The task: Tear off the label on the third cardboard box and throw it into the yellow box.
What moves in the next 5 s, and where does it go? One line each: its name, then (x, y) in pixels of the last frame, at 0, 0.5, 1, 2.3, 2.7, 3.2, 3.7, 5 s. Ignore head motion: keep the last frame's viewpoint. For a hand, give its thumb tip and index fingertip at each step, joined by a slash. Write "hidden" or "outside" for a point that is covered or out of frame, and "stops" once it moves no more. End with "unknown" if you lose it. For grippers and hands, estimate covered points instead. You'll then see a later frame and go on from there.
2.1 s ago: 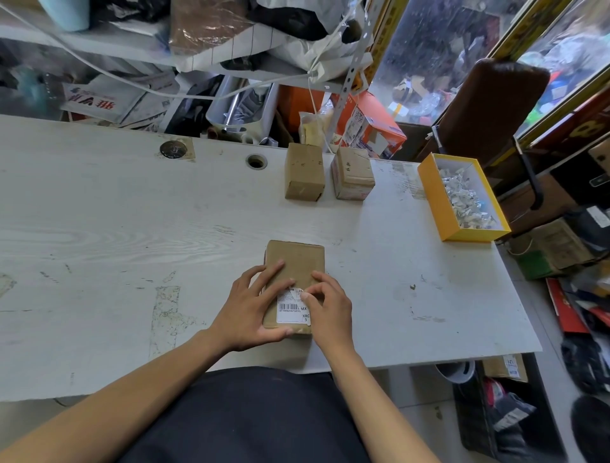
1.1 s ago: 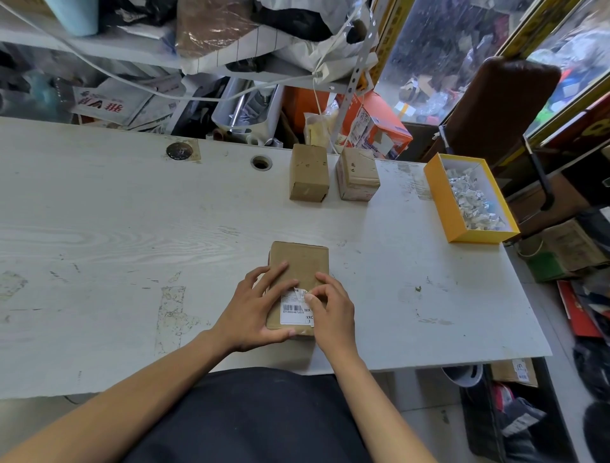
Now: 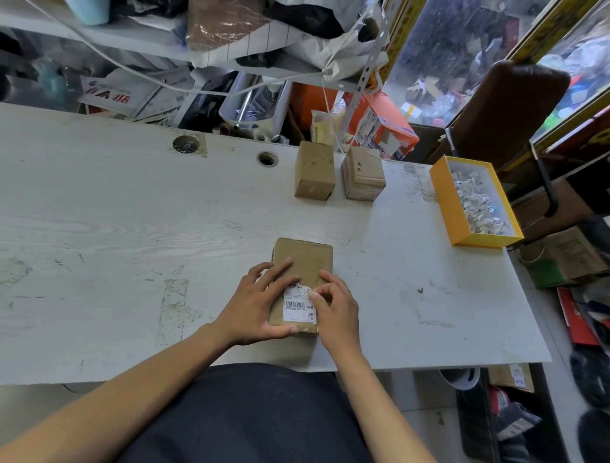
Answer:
white barcode label: (299, 305) (299, 304) (299, 304) (299, 304) (299, 303) (299, 303) (299, 303) (330, 247)
long brown cardboard box: (301, 283) (302, 283) (302, 283) (302, 283) (302, 282) (302, 282) (301, 283) (304, 265)
left hand: (300, 327)/(298, 275) (299, 327)/(297, 275) (300, 327)/(297, 274) (299, 328)/(297, 275) (299, 328)/(297, 274) (299, 327)/(297, 274) (299, 328)/(297, 275) (302, 294)/(299, 247)
right hand: (312, 293)/(312, 299) (312, 293)/(312, 301) (313, 294)/(313, 301) (313, 294)/(313, 302) (314, 293)/(315, 303) (314, 292)/(314, 303) (315, 292)/(315, 302) (340, 240)/(338, 241)

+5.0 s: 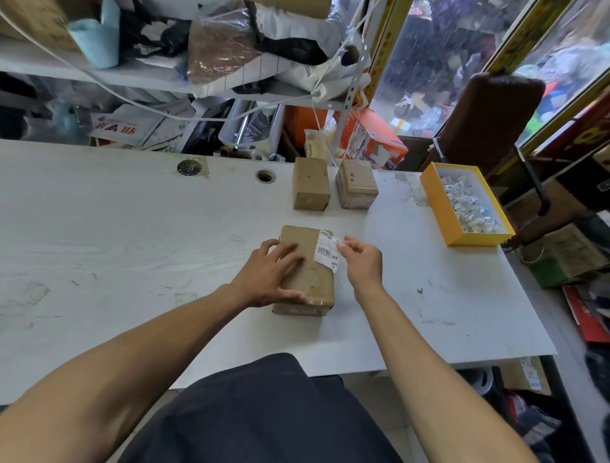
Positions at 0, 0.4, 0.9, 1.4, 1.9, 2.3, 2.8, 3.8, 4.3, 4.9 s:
white barcode label: (328, 251) (339, 194) (319, 201) (316, 210) (329, 201) (315, 204) (324, 211) (330, 299) (329, 326) (331, 327)
left hand: (305, 296)/(300, 254) (299, 277)/(298, 214) (305, 269)/(302, 222) (301, 288)/(297, 224) (310, 258)/(299, 225) (310, 250)/(300, 235) (294, 233)/(286, 228) (338, 319)/(318, 300) (328, 338)/(328, 316) (322, 326)/(329, 320)
right hand: (337, 244)/(335, 245) (307, 256)/(332, 203) (296, 267)/(318, 211) (303, 292)/(315, 222) (303, 263)/(324, 215) (305, 258)/(316, 215) (319, 241)/(324, 219) (337, 303)/(344, 285) (346, 319)/(351, 317) (337, 326)/(345, 320)

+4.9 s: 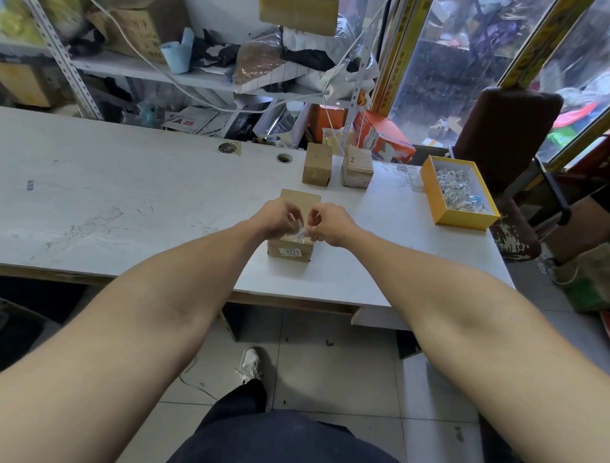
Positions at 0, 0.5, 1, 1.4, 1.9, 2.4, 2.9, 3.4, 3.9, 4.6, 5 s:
white barcode label: (301, 232) (300, 233) (300, 203) (301, 194) (333, 186) (405, 191) (443, 190) (455, 181) (476, 166) (483, 160) (484, 159)
left hand: (295, 230)/(301, 228) (292, 236)/(295, 228) (296, 201)/(297, 200) (299, 194)/(298, 193) (334, 191)/(333, 185) (409, 187)/(403, 188) (445, 193)/(440, 187) (460, 177)/(451, 182) (467, 166)/(463, 165) (480, 159)/(477, 159) (478, 155)/(481, 157)
right hand: (306, 233)/(311, 226) (302, 237)/(303, 226) (299, 202)/(304, 205) (301, 195)/(304, 190) (340, 187)/(335, 189) (405, 193)/(407, 200) (446, 195)/(443, 176) (460, 187)/(452, 178) (495, 169)/(486, 168) (496, 162)/(488, 164) (495, 162)/(489, 166)

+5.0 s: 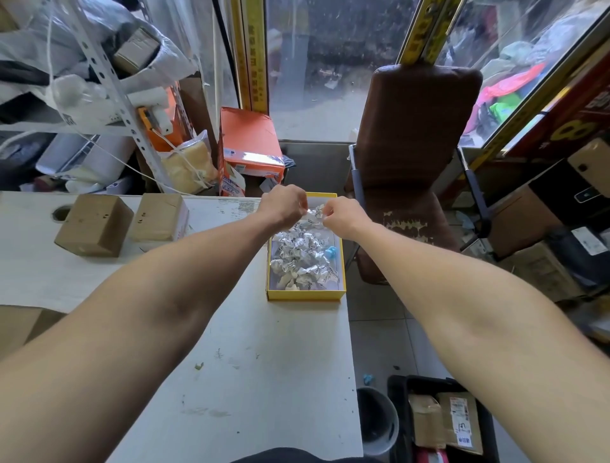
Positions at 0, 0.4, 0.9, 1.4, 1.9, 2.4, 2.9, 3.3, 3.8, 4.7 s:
white barcode label: (315, 214) (314, 219) (311, 225) (310, 228) (313, 229) (315, 228) hidden hidden hidden hidden
left hand: (306, 209)/(308, 212) (307, 214)/(309, 215) (304, 227)/(301, 224) (304, 229)/(302, 229) (297, 240)/(305, 234) (298, 231)/(305, 228) (294, 241)/(297, 231) (209, 274)/(221, 255) outside/(23, 311) outside
right hand: (330, 218)/(326, 220) (326, 225)/(324, 227) (323, 233)/(318, 233) (324, 233)/(319, 229) (331, 235)/(323, 230) (331, 235)/(324, 230) (331, 238)/(324, 232) (242, 268)/(243, 262) (78, 342)/(95, 328) outside

